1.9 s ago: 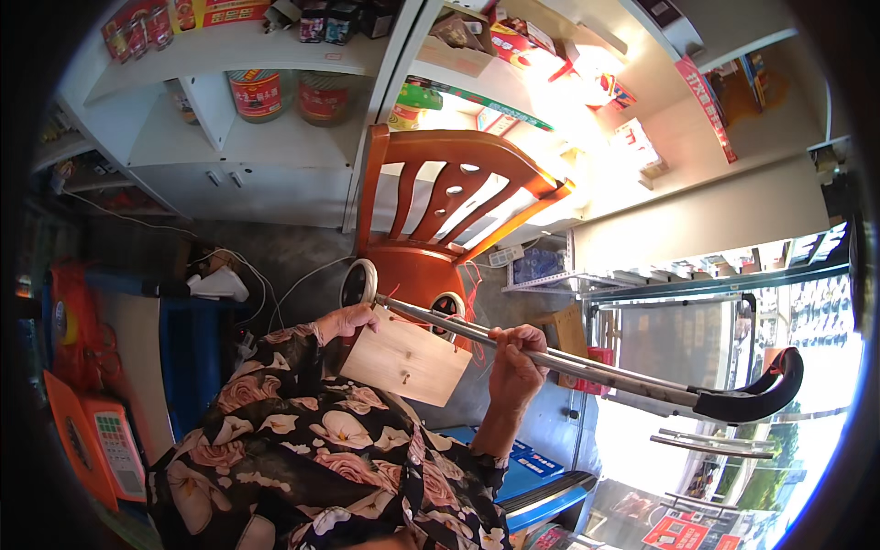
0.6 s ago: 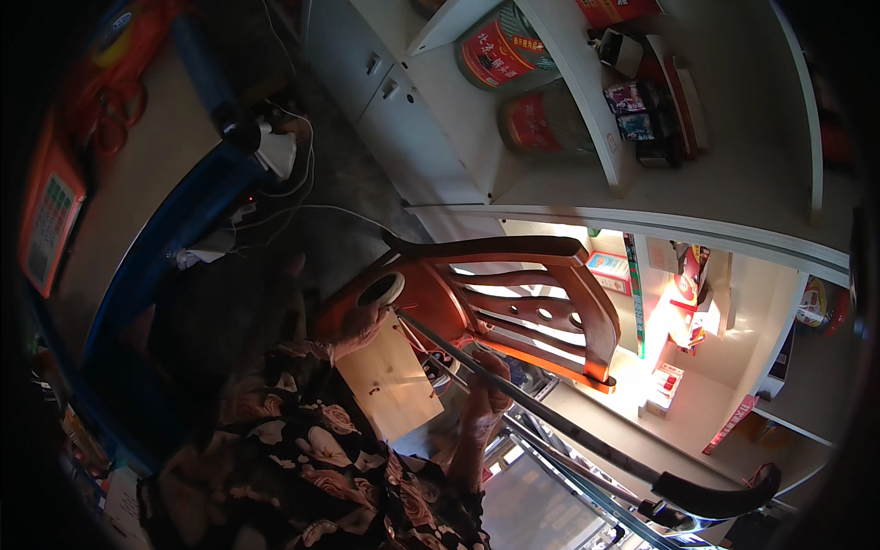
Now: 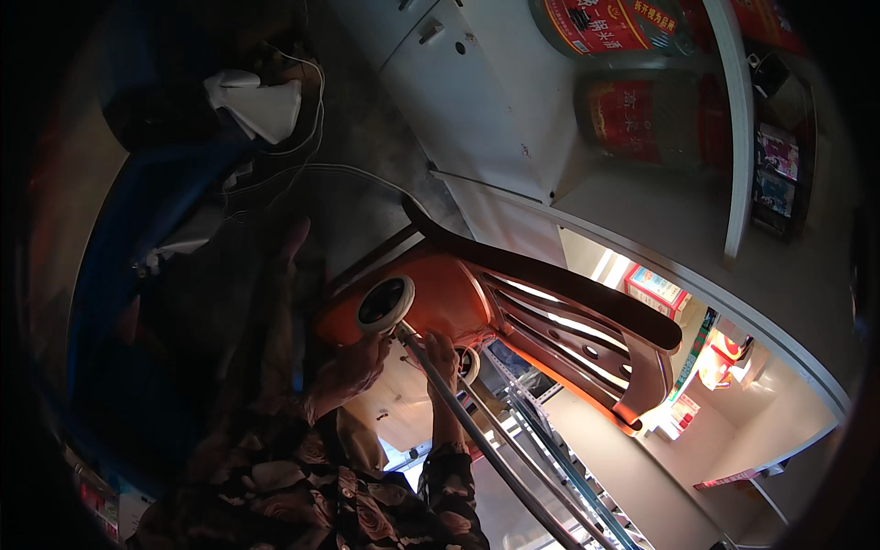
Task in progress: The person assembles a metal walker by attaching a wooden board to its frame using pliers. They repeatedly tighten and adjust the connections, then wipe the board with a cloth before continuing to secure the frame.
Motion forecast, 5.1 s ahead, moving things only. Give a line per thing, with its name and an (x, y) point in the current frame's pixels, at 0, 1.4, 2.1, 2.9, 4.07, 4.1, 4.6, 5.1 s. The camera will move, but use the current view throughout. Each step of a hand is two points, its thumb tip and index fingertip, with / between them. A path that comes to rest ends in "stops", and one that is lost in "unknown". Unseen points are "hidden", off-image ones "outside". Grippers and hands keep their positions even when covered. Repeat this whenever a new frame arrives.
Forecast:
metal wheeled walker frame with black handle: (474, 433) (443, 419) (438, 427) (430, 436) (429, 438) (429, 436) (435, 421) (427, 426)
left hand: (390, 352)/(387, 342) (398, 345)/(385, 344) (385, 345)/(380, 344) (377, 354)/(380, 358) (377, 358)/(378, 356) (377, 359)/(378, 358) (383, 358)/(384, 356) (374, 358)/(376, 348)
right hand: (430, 337)/(426, 333) (391, 321)/(401, 304) (391, 326)/(399, 336) (386, 334)/(388, 338) (385, 332)/(387, 335) (385, 332)/(387, 335) (416, 348)/(411, 344) (394, 338)/(393, 333)

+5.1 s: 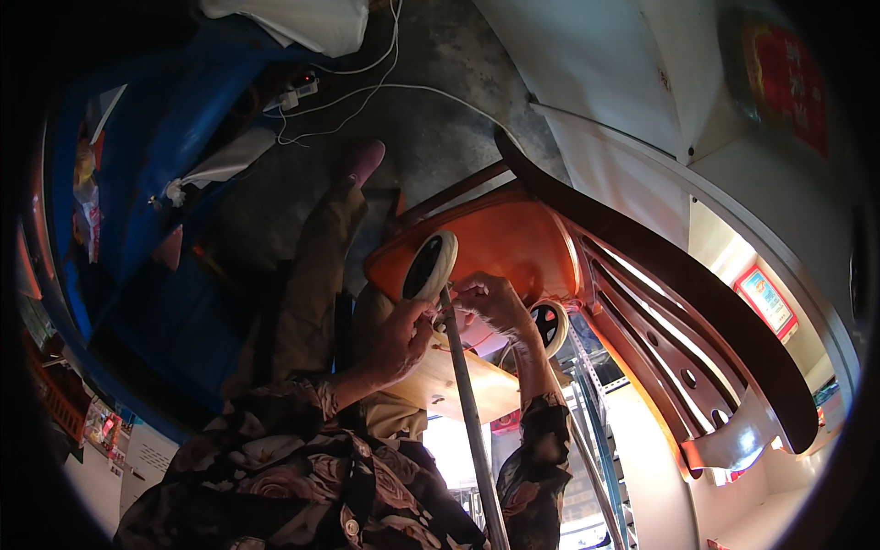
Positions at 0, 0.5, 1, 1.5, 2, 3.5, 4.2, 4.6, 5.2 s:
metal wheeled walker frame with black handle: (472, 417) (464, 421) (465, 423) (461, 428) (462, 429) (515, 452) (553, 502) (553, 491) (542, 457)
left hand: (426, 322)/(431, 310) (420, 321)/(428, 305) (424, 321)/(432, 312) (424, 324)/(432, 325) (427, 327)/(431, 332) (448, 315)/(446, 321) (452, 307)/(450, 305) (454, 303)/(455, 303) (452, 312)/(451, 313)
right hand: (457, 300)/(457, 292) (437, 297)/(436, 299) (441, 293)/(434, 299) (441, 329)/(441, 327) (462, 347)/(451, 340) (462, 325)/(459, 325) (471, 327)/(474, 308) stops

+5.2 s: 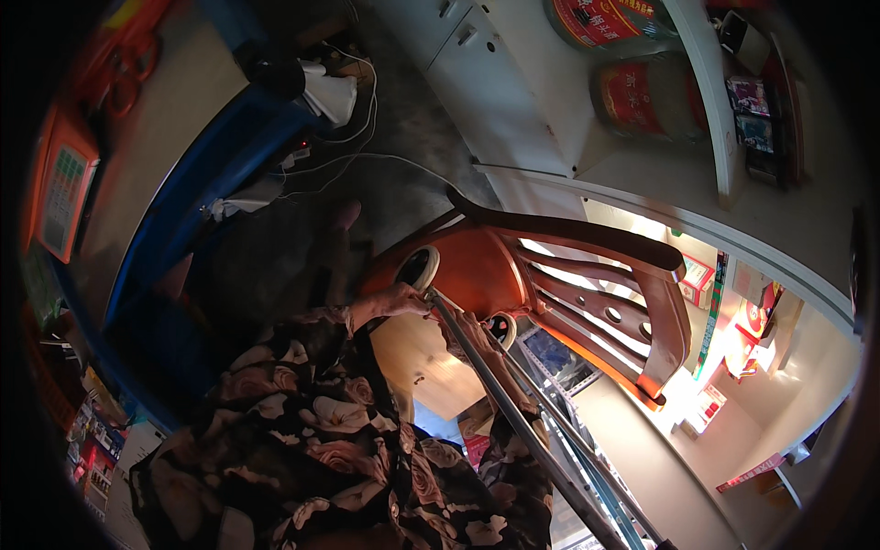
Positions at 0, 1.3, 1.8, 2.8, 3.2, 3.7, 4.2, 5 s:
metal wheeled walker frame with black handle: (520, 423) (495, 413) (494, 405) (497, 400) (500, 397) (502, 399) (491, 399) (479, 396)

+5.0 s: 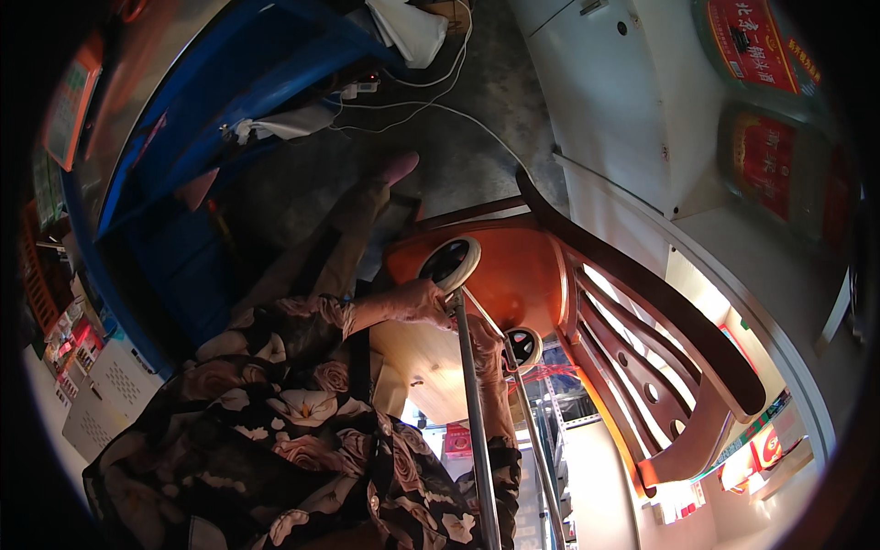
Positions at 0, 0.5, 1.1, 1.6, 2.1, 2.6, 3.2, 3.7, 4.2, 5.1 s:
metal wheeled walker frame with black handle: (476, 419) (470, 412) (469, 421) (484, 421) (489, 412) (472, 419) (477, 424) (479, 460) (553, 491) (666, 319)
wooden board: (429, 368) (425, 366) (425, 367) (426, 370) (427, 368) (431, 368) (427, 367) (421, 365) (436, 357) (453, 305)
left hand: (448, 328)/(446, 322) (444, 331)/(436, 324) (440, 331)/(434, 324) (441, 328)/(436, 322) (448, 333)/(442, 325) (443, 331)/(437, 323) (442, 330)/(439, 321) (439, 310)/(436, 306) (456, 294)/(451, 289) (492, 245)/(486, 245)
right hand: (462, 327)/(461, 319) (462, 313)/(458, 323) (453, 315)/(453, 321) (456, 323)/(459, 316) (461, 327)/(461, 327) (456, 327)/(456, 323) (471, 319)/(468, 313) (422, 366)/(424, 355) (383, 387)/(387, 376) (307, 446)/(307, 441)

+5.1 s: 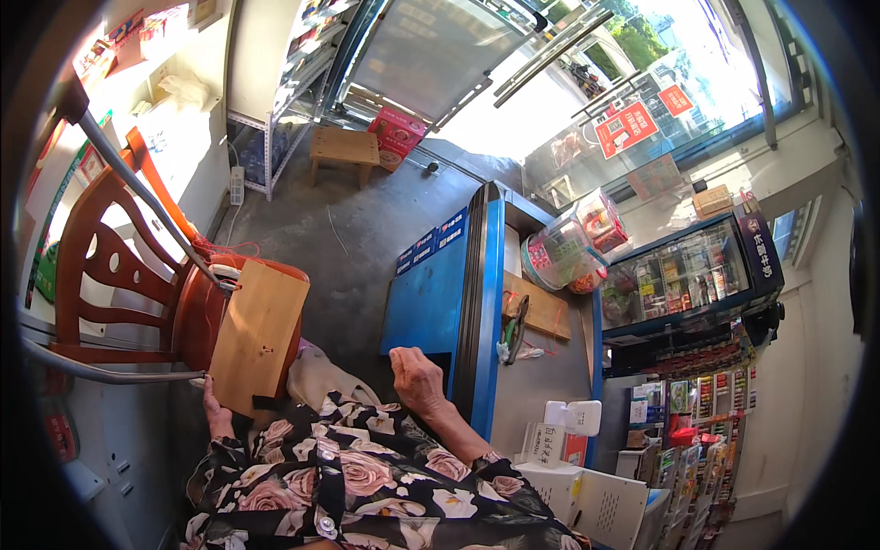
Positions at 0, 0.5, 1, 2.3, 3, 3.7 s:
metal wheeled walker frame with black handle: (117, 261) (99, 269) (142, 225) (202, 196) (196, 208) (197, 216)
green-handled pliers: (516, 330) (520, 327) hidden (222, 313) (219, 315) (209, 328)
left hand: (206, 376)/(214, 369) (211, 378)/(220, 371) (217, 375)/(223, 372) (228, 361)/(233, 360) (222, 354)/(230, 356) (223, 354)/(230, 362)
right hand: (395, 356)/(396, 356) (508, 333)/(527, 339) (480, 310)/(493, 303) (232, 287)/(239, 292) (235, 297)/(243, 300) (207, 306)/(216, 307)

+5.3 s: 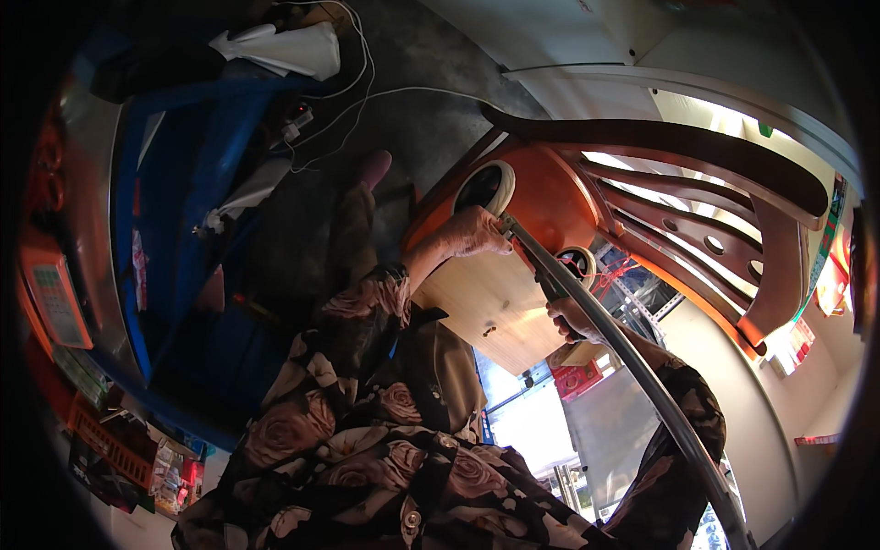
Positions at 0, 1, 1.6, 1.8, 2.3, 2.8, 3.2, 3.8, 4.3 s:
metal wheeled walker frame with black handle: (626, 351) (724, 478) (754, 434) (761, 382) (756, 401) (754, 448) stops
wooden board: (492, 308) (508, 296) (511, 300) (509, 289) (511, 291) stops
green-handled pliers: (549, 286) (517, 383) (469, 397) (460, 400) (459, 388) (438, 392) (425, 384) (410, 357) (386, 347)
left hand: (506, 251)/(501, 249) (490, 228)/(488, 225) (492, 231)/(486, 229) (481, 203)/(479, 201) (483, 216)/(477, 213) (461, 201)/(451, 202) (344, 177)/(335, 177) (371, 183)/(365, 181) (426, 181)/(420, 175)
right hand: (551, 316)/(542, 307) (495, 414)/(483, 387) (445, 398)/(445, 389) (426, 399)/(431, 394) (417, 391)/(420, 382) (398, 399)/(404, 386) (416, 380)/(418, 364) (414, 358)/(415, 346) (388, 350)/(390, 333)

